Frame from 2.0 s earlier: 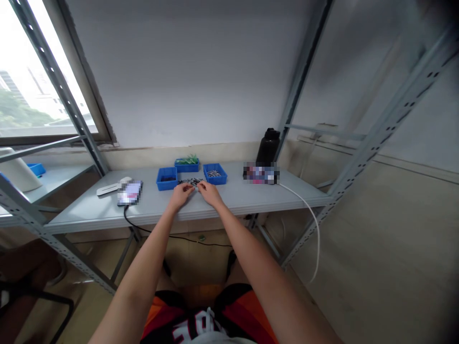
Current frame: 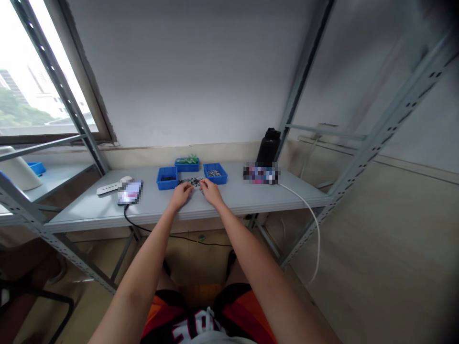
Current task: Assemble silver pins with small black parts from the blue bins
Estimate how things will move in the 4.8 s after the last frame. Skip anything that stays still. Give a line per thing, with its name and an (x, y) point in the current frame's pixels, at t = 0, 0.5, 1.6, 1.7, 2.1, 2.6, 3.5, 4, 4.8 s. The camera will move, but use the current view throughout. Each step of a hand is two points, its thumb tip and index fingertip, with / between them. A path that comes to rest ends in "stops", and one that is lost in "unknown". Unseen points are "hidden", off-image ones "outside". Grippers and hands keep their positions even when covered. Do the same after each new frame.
left hand: (192, 188)/(193, 190) (189, 184)/(190, 185) (191, 189)/(193, 190) (191, 188)/(193, 189) (189, 184)/(190, 185) (188, 184)/(190, 185) (184, 186)/(186, 184) stops
right hand: (201, 183)/(197, 184) (198, 187)/(195, 190) (200, 183)/(196, 183) (200, 183)/(197, 183) (198, 187)/(196, 189) (197, 190)/(194, 190) (196, 191)/(196, 188) (197, 191)/(197, 191) (200, 190)/(197, 191)

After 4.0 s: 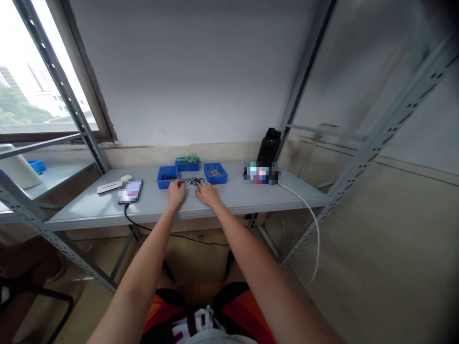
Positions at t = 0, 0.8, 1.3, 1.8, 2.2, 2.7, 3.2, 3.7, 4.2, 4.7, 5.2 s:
small black part: hidden (184, 184) (192, 186) stops
left hand: (182, 185)/(185, 183) (184, 185)/(187, 184) (191, 187)/(194, 187) (191, 188)/(194, 188) (191, 186)/(193, 186) (191, 186)/(193, 187) stops

